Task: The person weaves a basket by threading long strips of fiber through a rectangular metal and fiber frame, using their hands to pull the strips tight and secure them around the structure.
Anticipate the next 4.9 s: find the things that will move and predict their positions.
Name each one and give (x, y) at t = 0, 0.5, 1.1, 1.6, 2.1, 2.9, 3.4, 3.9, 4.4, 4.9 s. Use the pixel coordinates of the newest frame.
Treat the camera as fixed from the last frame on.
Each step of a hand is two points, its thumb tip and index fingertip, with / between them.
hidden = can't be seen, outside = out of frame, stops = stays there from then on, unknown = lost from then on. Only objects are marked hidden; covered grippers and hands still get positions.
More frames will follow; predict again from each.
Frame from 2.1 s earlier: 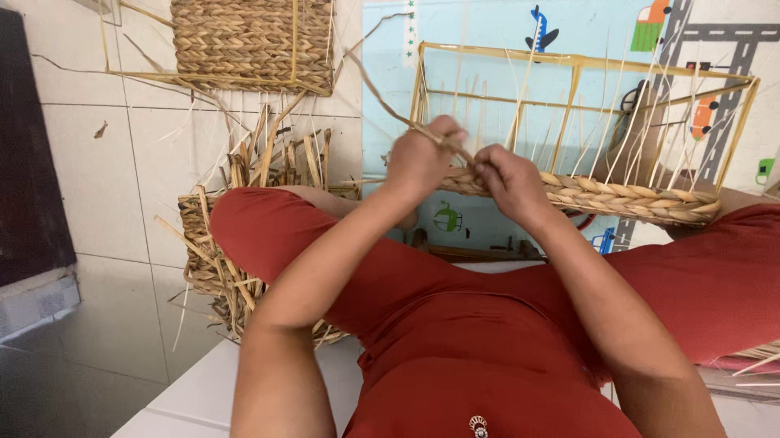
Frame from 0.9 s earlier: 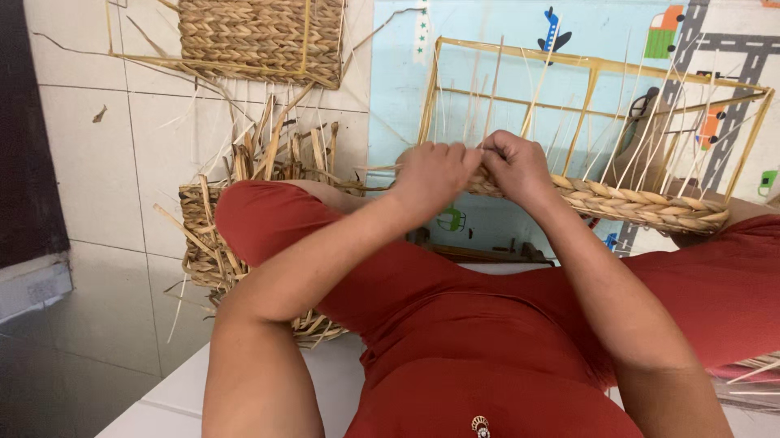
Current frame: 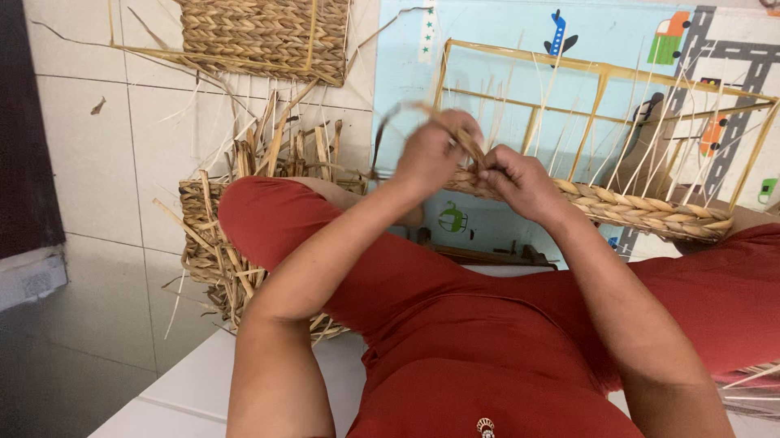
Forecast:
partly woven wire-frame basket: (600, 144) (600, 140) (599, 144) (598, 145) (590, 139) (587, 143) (568, 152) (550, 155) (556, 151) (559, 155)
thin brown fiber strip: hidden hidden hidden hidden (398, 105) (357, 124) (332, 167) stops
fiber strip with flared tip: (433, 113) (378, 136) (386, 108) (401, 103) (402, 94) stops
long wide tan fiber strip: hidden hidden hidden hidden hidden hidden hidden hidden (271, 143) (307, 123)
left hand: (464, 141)/(468, 141) (433, 128)/(421, 72) (444, 183)/(443, 165) (427, 154)/(429, 151) (451, 140)/(448, 136) (427, 118)/(448, 131) (351, 142)/(351, 142) (239, 181)/(237, 178) (265, 163)/(264, 170) (292, 139)/(294, 128)
right hand: (480, 175)/(484, 169) (472, 159)/(474, 157) (472, 152)/(468, 153) (466, 149)/(474, 146) (467, 161)/(473, 158) (461, 150)/(464, 147) (463, 140)/(464, 139) (478, 137)/(479, 123) (484, 137)/(480, 133) (448, 136)/(440, 123)

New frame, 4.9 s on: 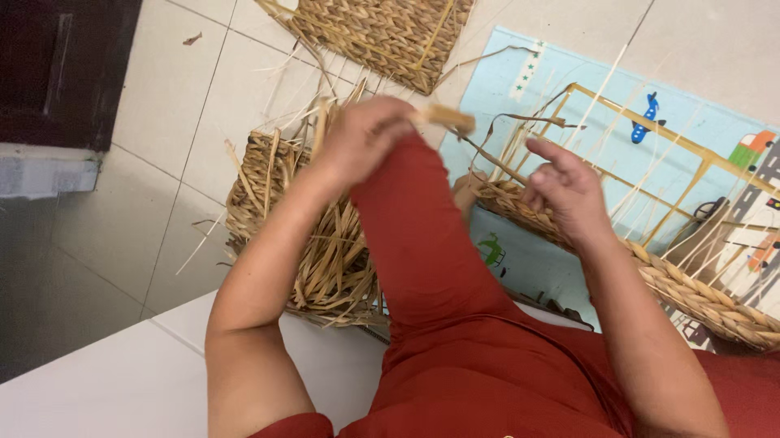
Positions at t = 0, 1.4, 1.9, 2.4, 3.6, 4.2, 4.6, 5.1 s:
partly woven wire-frame basket: (640, 219) (664, 215) (666, 221) (666, 217) (663, 217) (664, 214) (655, 216) (656, 215)
thin brown fiber strip: (487, 156) (487, 156) (487, 156) (513, 136) (494, 140) (491, 132) hidden hidden
fiber strip with flared tip: (506, 117) (506, 117) (506, 117) (506, 117) hidden (526, 140) (509, 99) (495, 136)
long wide tan fiber strip: (420, 117) (404, 135) (415, 144) (418, 146) (416, 146) (417, 138) (417, 138) (441, 179)
left hand: (401, 127)/(406, 118) (527, 192)/(536, 182) (520, 190)/(522, 184) (521, 194)/(524, 192) (497, 183)/(498, 182) (518, 166)/(514, 163) (514, 169)/(521, 161) (454, 133)/(448, 124)
right hand: (537, 171)/(530, 157) (547, 194)/(559, 187) (546, 190)/(546, 191) (543, 195)/(543, 197) (526, 184)/(527, 182) (522, 182)/(528, 181) (511, 187)/(510, 191) (520, 185)/(518, 177)

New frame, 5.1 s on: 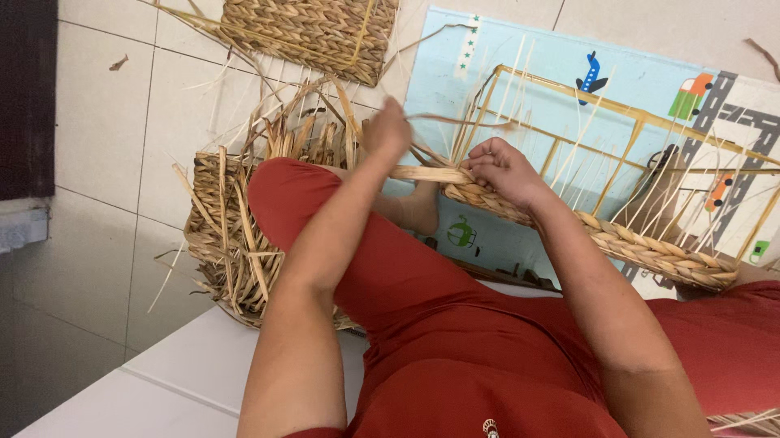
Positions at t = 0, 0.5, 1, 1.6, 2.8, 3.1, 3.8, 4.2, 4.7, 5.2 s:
partly woven wire-frame basket: (607, 180) (608, 185) (612, 184) (601, 144) (614, 178) (588, 172) (579, 169) (581, 164) (575, 162) (575, 165)
fiber strip with flared tip: (445, 119) hidden hidden hidden (582, 309) (574, 300) (568, 297) hidden hidden hidden
long wide tan fiber strip: (396, 172) (372, 139) (367, 129) (482, 51) (557, 166) (562, 172) (492, 178) (478, 193) (487, 206) (459, 187)
left hand: (404, 121)/(397, 113) (439, 173)/(445, 167) (443, 167)/(436, 159) (474, 184)/(480, 162) (509, 190)/(497, 145) (633, 248)/(643, 247) (630, 258)/(632, 231) (616, 274)/(618, 258) (613, 282)/(634, 262) (601, 227)/(605, 226)
right hand: (476, 166)/(473, 158) (475, 166)/(471, 163) (451, 166)/(455, 151) (546, 83)/(561, 76) (668, 254)/(681, 252) (672, 256)/(686, 252) (644, 261)/(639, 249) (656, 234)/(651, 223) (657, 234)/(652, 229) (666, 236)/(662, 234)

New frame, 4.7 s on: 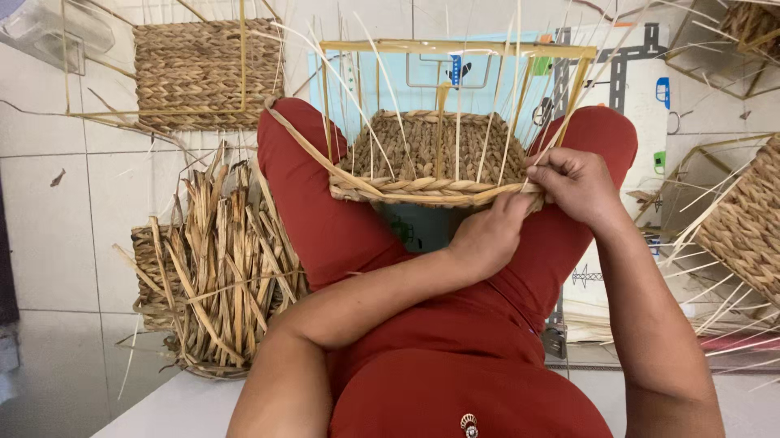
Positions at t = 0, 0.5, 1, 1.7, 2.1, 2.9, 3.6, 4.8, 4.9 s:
fiber strip with flared tip: hidden hidden (433, 119) (413, 157) (371, 192) (406, 213) (439, 233) (469, 216) (465, 211)
long wide tan fiber strip: (378, 192) (351, 184) (347, 172) (346, 177) (347, 177) (363, 147) (407, 129) (343, 165) (346, 168)
left hand: (514, 223)/(523, 200) (487, 180)/(491, 179) (496, 175)/(491, 180) (501, 180)/(527, 144) (474, 184)/(479, 178) (474, 174)/(469, 168) (489, 175)/(493, 162) (458, 204)/(458, 194) (472, 224)/(469, 193)
right hand: (532, 170)/(528, 168) (533, 169)/(533, 168) (516, 179)/(516, 174) (505, 191)/(506, 182) (509, 187)/(502, 179) (486, 185)/(494, 178) (504, 189)/(506, 185) (489, 168)/(486, 169) (488, 166)/(485, 168)

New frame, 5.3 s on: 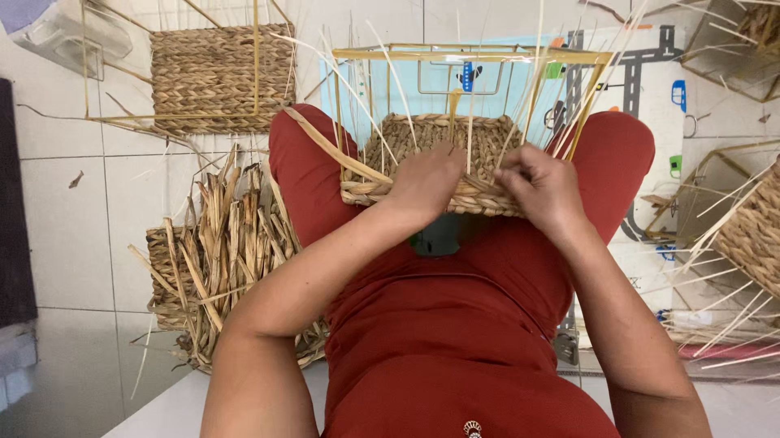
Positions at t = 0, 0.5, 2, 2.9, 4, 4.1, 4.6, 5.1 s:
partly woven wire-frame basket: (461, 135) (467, 136) (442, 146) (427, 134) (448, 150) (454, 142) (460, 143) (467, 148)
fiber strip with flared tip: (453, 179) (432, 146) hidden hidden hidden hidden hidden hidden
long wide tan fiber strip: (347, 161) (346, 155) (439, 233) (455, 227) (455, 227) (455, 227) (399, 222) (344, 218)
short pale fiber strip: hidden hidden hidden hidden (354, 218) (355, 217) (369, 228) (351, 212)
left hand: (446, 175)/(451, 165) (435, 190)/(439, 183) (448, 195)/(450, 187) (236, 226)/(237, 229) (465, 191)/(466, 185) (467, 194)/(469, 188) (478, 196)/(476, 185) (452, 188)/(451, 182)
right hand: (499, 170)/(499, 172) (475, 176)/(479, 178) (478, 186)/(479, 184) (521, 166)/(529, 159) (509, 176)/(508, 165) (508, 177)/(507, 169) (489, 197)/(490, 194) (488, 176)/(494, 179)

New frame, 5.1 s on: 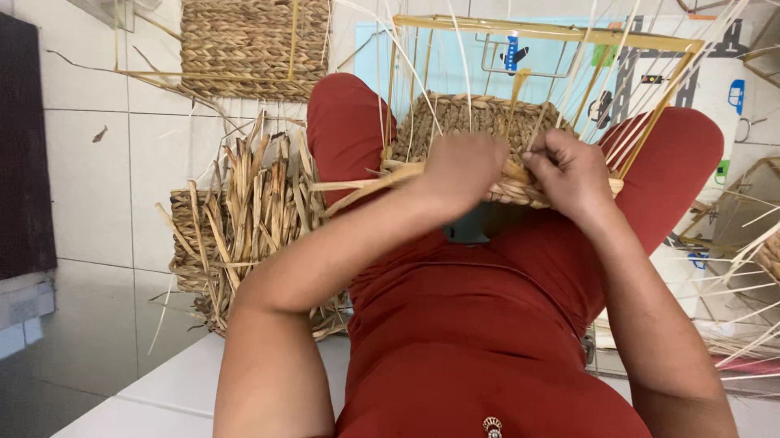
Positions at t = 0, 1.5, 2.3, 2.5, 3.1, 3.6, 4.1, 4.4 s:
partly woven wire-frame basket: (518, 119) (530, 116) (533, 113) (533, 113) (537, 111) (529, 114) (530, 119) (525, 114)
long wide tan fiber strip: (378, 185) (371, 242) (403, 255) (403, 255) (403, 255) (357, 187) (363, 204) (353, 185)
short pale fiber strip: (378, 183) (495, 168) (452, 171) (418, 176) (440, 172) (390, 159) (374, 199) (371, 168)
long slender tan fiber strip: hidden (698, 229) (551, 153) (475, 147) (345, 176) (352, 166) (332, 201) (328, 178)
left hand: (486, 165)/(486, 158) (472, 222)/(480, 212) (390, 161)/(392, 159) (343, 177)/(348, 171) (312, 184)/(329, 182) (478, 167)/(479, 157) (492, 182)/(488, 181) (473, 160)/(473, 150)
right hand: (527, 155)/(533, 159) (526, 134)/(532, 114) (428, 257)/(425, 242) (446, 184)/(442, 161) (538, 153)/(535, 144) (530, 165)/(524, 158) stops

